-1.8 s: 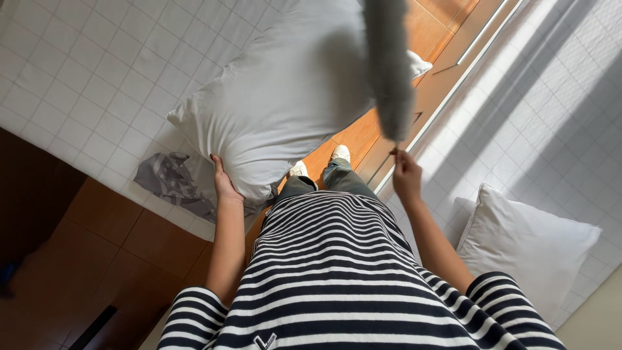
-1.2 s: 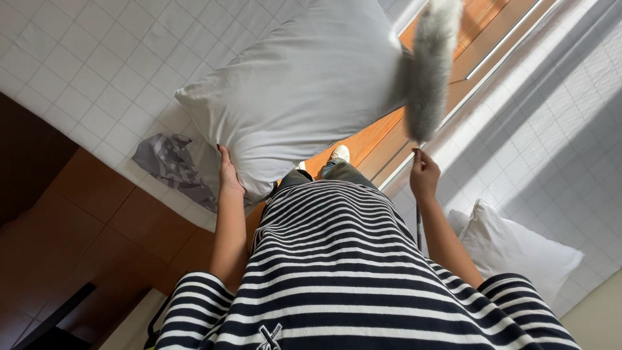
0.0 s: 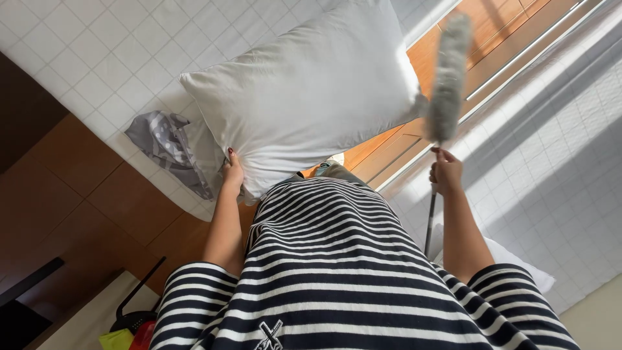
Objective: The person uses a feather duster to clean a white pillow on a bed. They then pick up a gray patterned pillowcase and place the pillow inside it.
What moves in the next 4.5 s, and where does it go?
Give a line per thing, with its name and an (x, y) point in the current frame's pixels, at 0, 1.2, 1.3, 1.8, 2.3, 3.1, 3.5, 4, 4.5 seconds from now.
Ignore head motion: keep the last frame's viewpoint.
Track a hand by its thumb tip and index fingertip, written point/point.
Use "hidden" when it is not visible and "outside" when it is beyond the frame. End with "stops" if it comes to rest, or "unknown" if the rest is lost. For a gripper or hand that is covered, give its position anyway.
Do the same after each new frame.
white pillow: (303, 95) (296, 85) (301, 80) (277, 73) (279, 71) (279, 81) (295, 78) (291, 91) (295, 94)
gray feather duster: (448, 83) (455, 54) (396, 57) (396, 76) (269, 144) (409, 98) (223, 137) (388, 76) (393, 76)
left hand: (231, 149)/(235, 160) (229, 153)/(239, 145) (232, 144)/(245, 135) (221, 130)/(240, 119) (207, 131)/(231, 119) (204, 140)/(219, 125) (206, 150)/(222, 139) (221, 157)/(245, 151) (240, 156)/(251, 162)
right hand: (440, 150)/(431, 149) (443, 134)/(444, 119) (405, 131)/(404, 115) (407, 153)/(408, 147) (347, 180)/(340, 168) (394, 176)/(395, 168) (327, 184)/(318, 170) (382, 154)/(383, 146) (409, 151)/(406, 146)

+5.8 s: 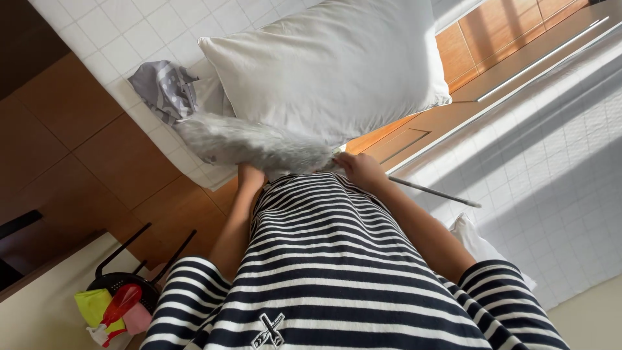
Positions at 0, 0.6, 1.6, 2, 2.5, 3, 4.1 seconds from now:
white pillow: (330, 70) (332, 77) (332, 100) (339, 83) (333, 94) (332, 86) (322, 82)
gray feather duster: (258, 146) (269, 94) (298, 59) (308, 102) (374, 39) (290, 74) (271, 105)
left hand: (262, 156)/(265, 157) (275, 156)/(273, 165) (283, 160)/(279, 170) (285, 163)/(284, 171) (275, 161)/(273, 164) (268, 112)/(243, 120) (254, 125)/(259, 133)
right hand: (339, 161)/(338, 160) (347, 161)/(344, 162) (384, 62)/(383, 68) (382, 83)/(384, 84) (402, 92)/(394, 97) (324, 152)/(329, 142) (350, 142)/(342, 136)

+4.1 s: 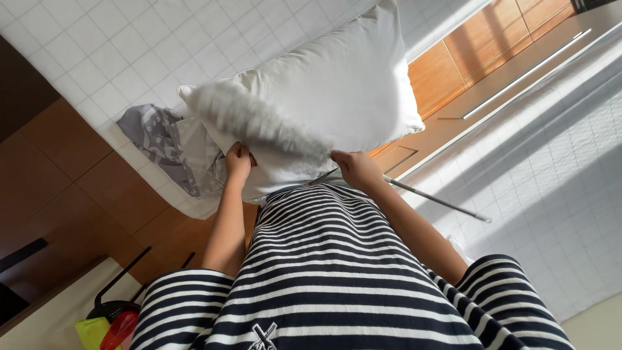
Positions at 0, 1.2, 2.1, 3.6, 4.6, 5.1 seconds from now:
white pillow: (311, 102) (300, 118) (310, 109) (371, 125) (331, 45) (318, 52)
gray feather duster: (260, 124) (333, 66) (425, 105) outside (302, 89) (270, 141)
left hand: (245, 143)/(249, 151) (243, 145)/(249, 158) (264, 173)/(252, 181) (243, 154)/(253, 184) (272, 142)/(276, 150) (265, 142)/(270, 136)
right hand: (339, 160)/(331, 154) (353, 139)/(351, 134) (416, 143)/(411, 147) (511, 78)/(522, 83) (358, 154)/(352, 154) (340, 168)/(336, 154)

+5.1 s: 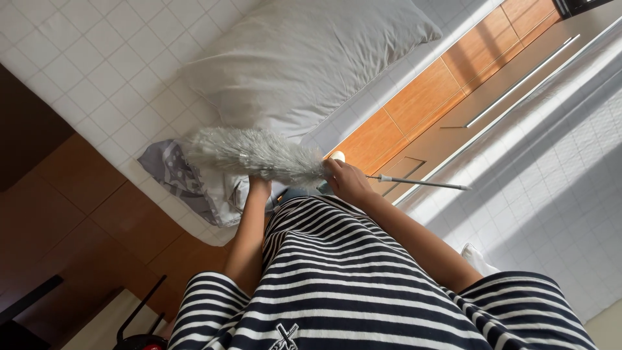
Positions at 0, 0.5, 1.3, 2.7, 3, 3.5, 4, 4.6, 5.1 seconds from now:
white pillow: (301, 66) (308, 70) (310, 69) (316, 82) (312, 83) (317, 69) (305, 84) stops
gray feather duster: (258, 156) (465, 77) (443, 59) (452, 51) (353, 68) (307, 116) (377, 73) (400, 84) (403, 79)
left hand: (256, 156)/(261, 151) (267, 145)/(281, 150) (258, 154)/(275, 160) (272, 175)/(275, 186) (274, 172)/(249, 162) (303, 144)/(263, 127) (298, 113)/(278, 97) (347, 32)/(325, 34) (312, 44)/(311, 54)
right hand: (329, 177)/(324, 164) (443, 127)/(442, 124) (431, 124)/(433, 115) (447, 105)/(447, 103) (393, 137)/(395, 130) (369, 159)/(368, 149) (401, 144)/(403, 140) (418, 145)/(416, 145) (424, 138)/(423, 136)

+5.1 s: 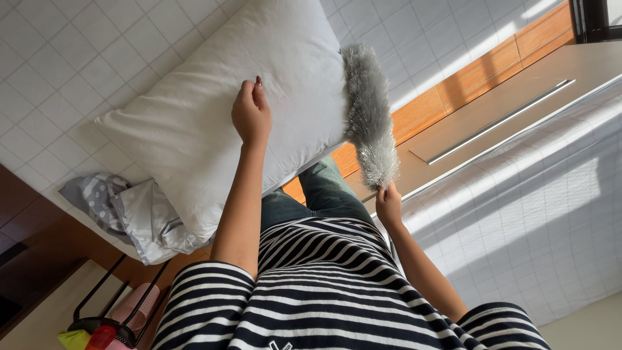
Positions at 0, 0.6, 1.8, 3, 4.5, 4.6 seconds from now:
white pillow: (238, 109) (238, 109) (238, 109) (238, 109) (247, 133) (246, 137)
gray feather duster: (369, 117) (388, 79) (252, 197) (237, 216) (349, 87) (373, 82)
left hand: (260, 84)/(259, 93) (218, 192)/(220, 194) (245, 254)/(231, 248) (202, 228)/(193, 221) (241, 213)/(224, 214) (240, 213)/(212, 217)
right hand: (380, 185)/(380, 181) (399, 156)/(399, 160) (317, 219)/(316, 210) (292, 256)/(301, 244) (377, 144)/(381, 139) (385, 143)/(387, 137)

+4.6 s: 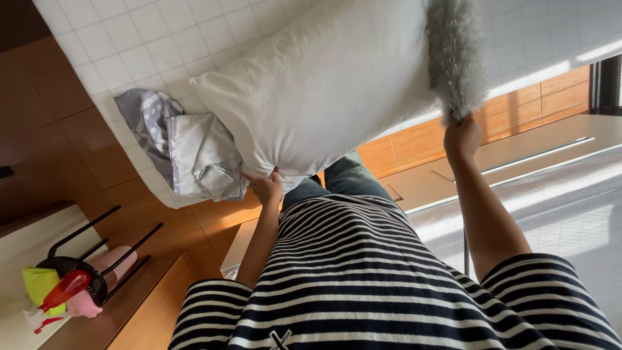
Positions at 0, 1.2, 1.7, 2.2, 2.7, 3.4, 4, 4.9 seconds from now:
white pillow: (319, 83) (331, 83) (331, 85) (332, 78) (345, 79) (343, 71) stops
gray feather duster: (457, 56) (263, 159) outside (278, 80) (240, 136) (303, 175) (276, 169) (385, 74)
left hand: (275, 171)/(243, 170) (325, 154)/(274, 131) (324, 171)/(283, 135) (320, 180)/(290, 138) (318, 186)/(303, 157) (285, 199)/(283, 191) (267, 188)/(265, 182) (275, 141)/(275, 147)
right hand: (452, 118)/(453, 115) (328, 159)/(323, 153) (464, 17)/(465, 15) (339, 101)/(343, 98) (295, 157)/(295, 154) (363, 169)/(354, 163) (346, 179)/(341, 171) (423, 132)/(423, 132)

